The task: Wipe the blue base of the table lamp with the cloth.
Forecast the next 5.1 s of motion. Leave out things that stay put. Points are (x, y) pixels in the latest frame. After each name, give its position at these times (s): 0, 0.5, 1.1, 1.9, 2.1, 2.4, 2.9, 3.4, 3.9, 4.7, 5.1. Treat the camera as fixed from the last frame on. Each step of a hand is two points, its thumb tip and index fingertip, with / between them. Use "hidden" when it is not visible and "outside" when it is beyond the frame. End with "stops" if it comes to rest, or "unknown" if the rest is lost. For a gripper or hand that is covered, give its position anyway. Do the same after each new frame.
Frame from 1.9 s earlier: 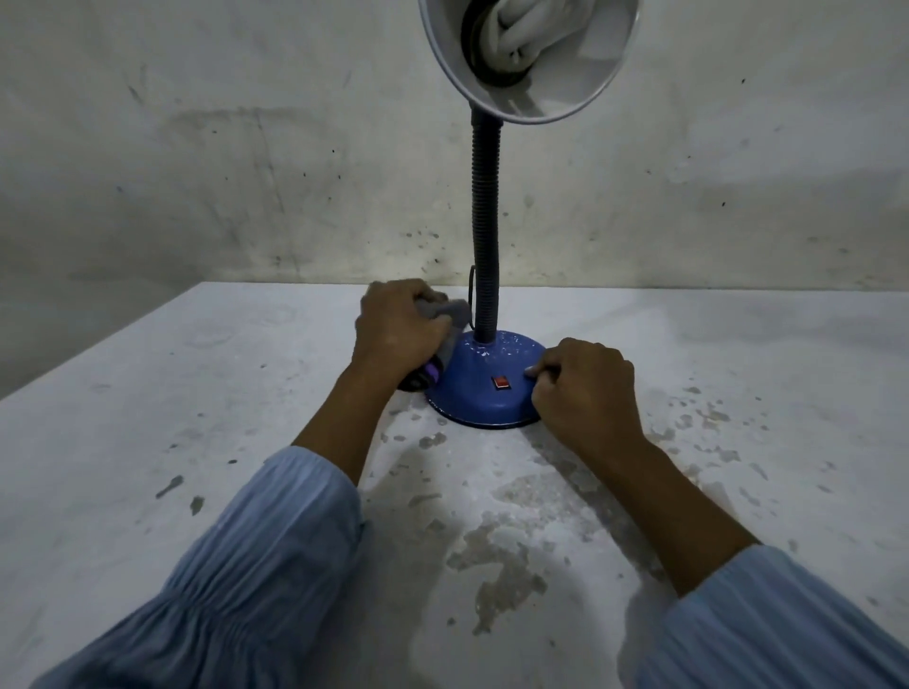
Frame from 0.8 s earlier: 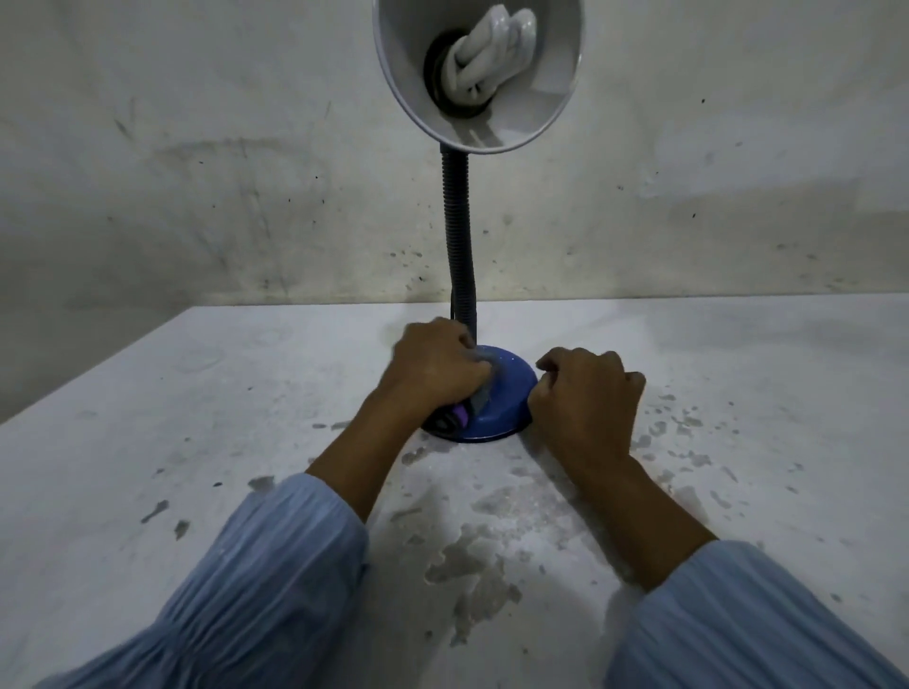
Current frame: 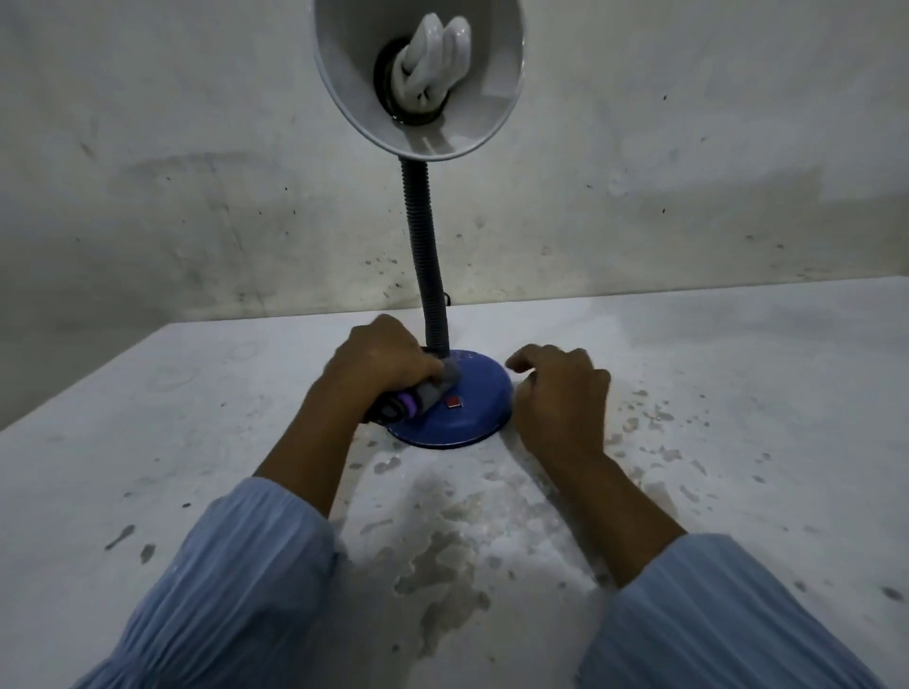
grey cloth with black trim: (422, 392) (410, 370) (472, 387) (471, 356) (481, 341) (461, 345) (450, 353) (445, 365) (379, 378) (384, 354) (468, 366)
left hand: (456, 367)/(421, 364) (428, 327)/(425, 323) (487, 342)/(479, 348) (415, 378)/(408, 367) (414, 388)/(416, 388) (417, 389)/(416, 389) (413, 391)/(415, 391) (383, 384)/(385, 373) (349, 373)/(346, 357) (334, 378)/(328, 364) (391, 387)/(380, 355)
right hand: (531, 371)/(516, 354) (512, 374)/(496, 368) (529, 364)/(517, 359) (475, 391)/(463, 365) (503, 370)/(475, 346) (471, 355)/(452, 339) (457, 385)/(440, 372) (476, 377)/(447, 372) (395, 408)/(358, 386) (371, 385)/(379, 348) (490, 402)/(457, 373)

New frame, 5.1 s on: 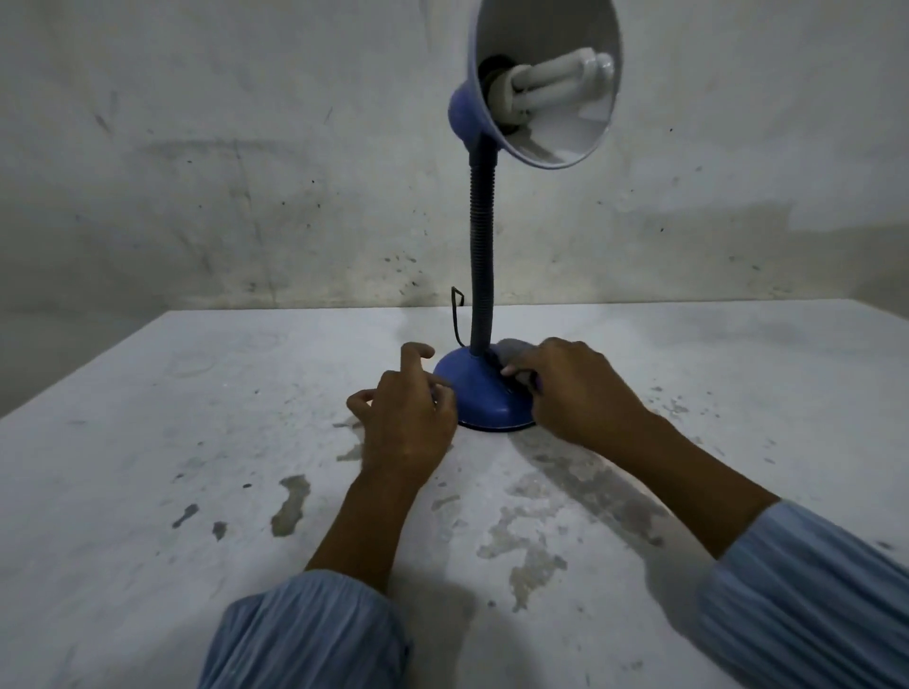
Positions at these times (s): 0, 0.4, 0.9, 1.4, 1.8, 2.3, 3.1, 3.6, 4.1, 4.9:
grey cloth with black trim: (514, 358) (502, 367) (479, 357) (431, 366) (547, 339) (535, 341) (443, 363) (511, 341) (428, 324) (525, 377)
left hand: (441, 376)/(430, 345) (438, 373)/(429, 348) (426, 373)/(412, 346) (386, 367)/(374, 341) (440, 380)/(442, 348) (443, 385)/(442, 356) (426, 378)/(422, 348) (437, 377)/(423, 351) (390, 364)/(371, 341) (449, 387)/(443, 346)
right hand: (536, 392)/(503, 365) (513, 397)/(481, 373) (503, 378)/(459, 361) (467, 379)/(426, 372) (566, 350)/(530, 336) (559, 357)/(521, 345) (451, 364)/(441, 351) (524, 349)/(522, 336) (435, 349)/(429, 330) (542, 400)/(512, 379)

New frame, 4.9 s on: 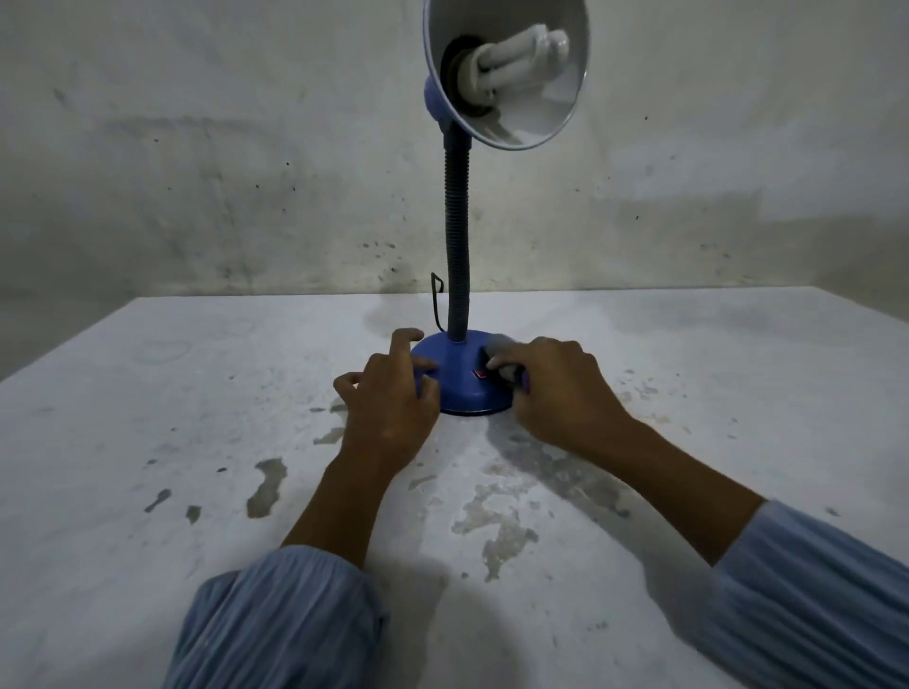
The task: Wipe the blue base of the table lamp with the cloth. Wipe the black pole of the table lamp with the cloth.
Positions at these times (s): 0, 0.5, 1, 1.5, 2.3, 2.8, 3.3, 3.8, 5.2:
blue table lamp with black pole: (457, 233) (456, 233) (444, 229) (408, 215) (380, 219) (385, 218) (399, 218) (383, 215) (413, 220)
grey cloth with black trim: (501, 359) (551, 331) (573, 334) (581, 323) (573, 321) (546, 339) (490, 370) (584, 329) (549, 412)
left hand: (427, 371)/(421, 330) (444, 361)/(432, 333) (470, 293)/(459, 297) (449, 275)/(448, 282) (431, 269)/(432, 277) (437, 269)/(436, 279) (445, 274)/(442, 281) (437, 269)/(437, 277) (452, 273)/(449, 279)
right hand: (518, 382)/(489, 362) (573, 353)/(548, 324) (583, 357)/(567, 322) (583, 352)/(580, 309) (562, 327)/(588, 294) (544, 344)/(559, 313) (494, 385)/(496, 340) (586, 319)/(589, 312) (512, 368)/(521, 353)

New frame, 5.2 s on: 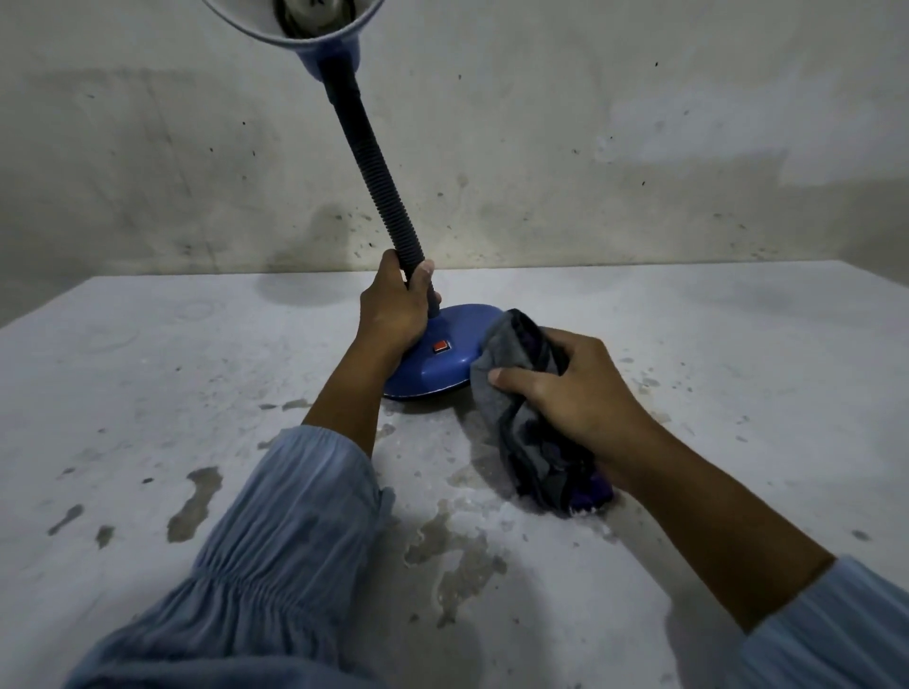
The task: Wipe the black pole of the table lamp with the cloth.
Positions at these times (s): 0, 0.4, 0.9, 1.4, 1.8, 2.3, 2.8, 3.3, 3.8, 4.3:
blue table lamp with black pole: (381, 188) (384, 187) (377, 189) (368, 190) (386, 192) (387, 195) (377, 196) (365, 193) (376, 195) (354, 198)
grey cloth with black trim: (528, 415) (482, 447) (513, 409) (537, 383) (551, 364) (550, 365) (555, 351) (516, 349) (501, 366) (514, 296)
left hand: (423, 250)/(421, 257) (424, 251)/(422, 260) (422, 250)/(420, 256) (417, 249)/(415, 255) (426, 253)/(424, 259) (427, 257)/(426, 263) (419, 258)/(423, 265) (414, 257)/(423, 264) (419, 259)/(428, 263) (403, 253)/(412, 263)
right hand: (486, 362)/(497, 345) (442, 395)/(456, 381) (468, 362)/(487, 345) (508, 322)/(534, 321) (515, 322)/(546, 309) (514, 341)/(541, 324) (513, 326)/(538, 296) (467, 363)/(470, 331) (458, 391)/(455, 354) (490, 325)/(476, 249)

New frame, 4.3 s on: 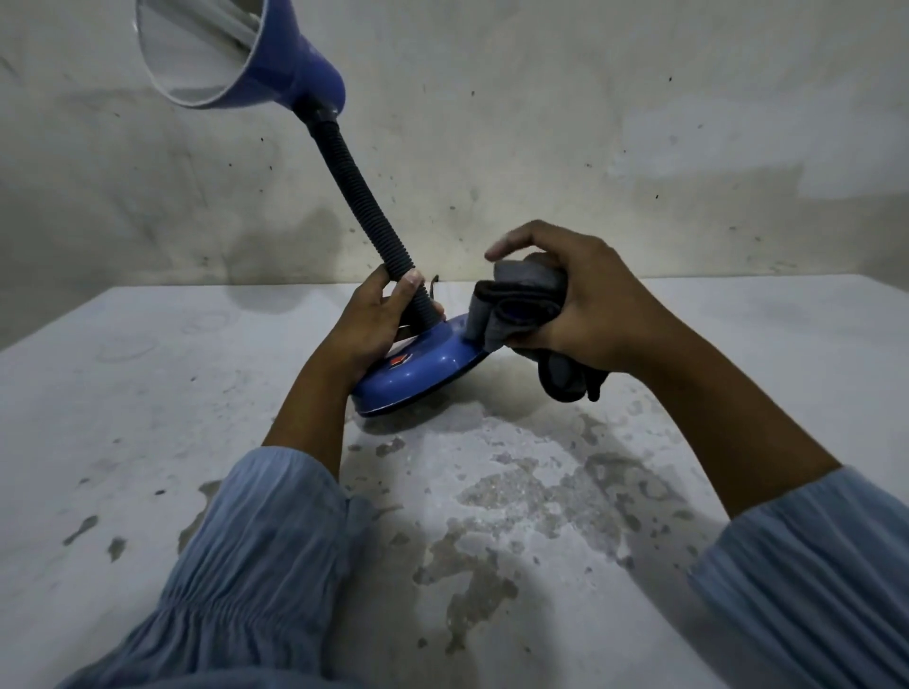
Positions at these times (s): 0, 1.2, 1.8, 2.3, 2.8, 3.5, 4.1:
grey cloth with black trim: (525, 313) (534, 325) (542, 321) (505, 350) (527, 323) (504, 324) (536, 324)
right hand: (501, 341)/(488, 265) (520, 338)/(496, 316) (540, 329)/(508, 309) (496, 362)/(452, 344) (523, 328)/(483, 305) (498, 331)/(462, 309) (502, 334)/(501, 302)

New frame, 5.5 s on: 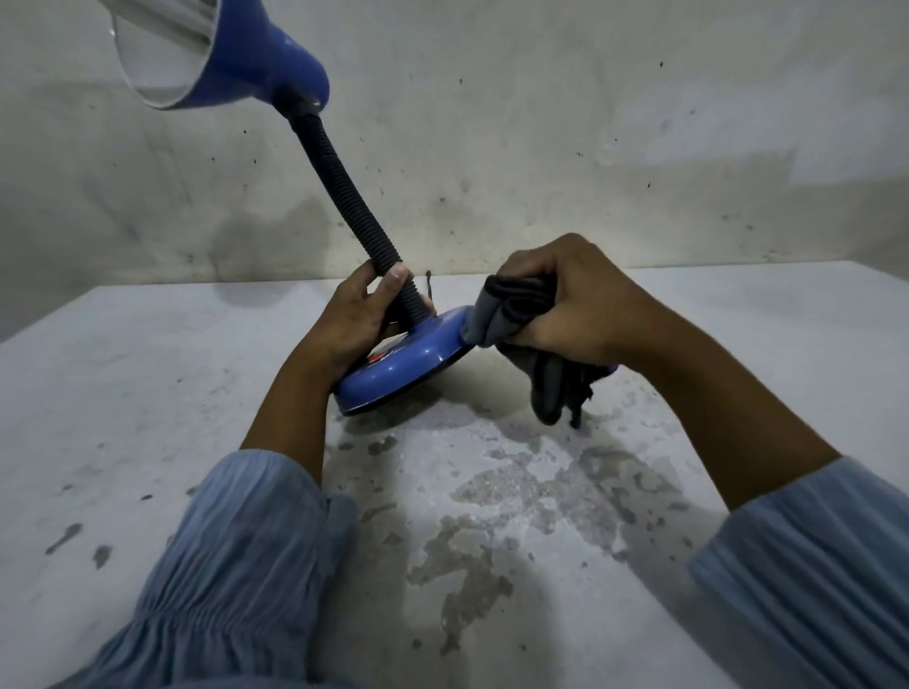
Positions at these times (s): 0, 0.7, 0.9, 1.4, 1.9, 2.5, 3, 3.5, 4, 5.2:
blue table lamp with black pole: (354, 212) (357, 210) (361, 208) (365, 207) (375, 208) (381, 207) (366, 209) (368, 208) (336, 200) (392, 199)
grey cloth with black trim: (525, 327) (526, 329) (521, 312) (528, 310) (527, 320) (542, 323) (497, 358) (461, 382) (567, 306) (575, 343)
left hand: (402, 263)/(412, 276) (407, 264)/(417, 275) (410, 264)/(417, 273) (412, 267)/(422, 276) (420, 270)/(429, 278) (424, 271)/(431, 281) (416, 266)/(423, 274) (420, 273)/(424, 269) (405, 253)/(403, 263) (441, 268)/(420, 261)
right hand: (504, 342)/(473, 330) (527, 329)/(492, 320) (529, 315)/(498, 299) (539, 310)/(492, 303) (535, 322)/(490, 308) (556, 323)/(512, 319) (493, 366)/(442, 364) (463, 381)/(404, 387) (573, 306)/(537, 294) (572, 332)/(534, 314)

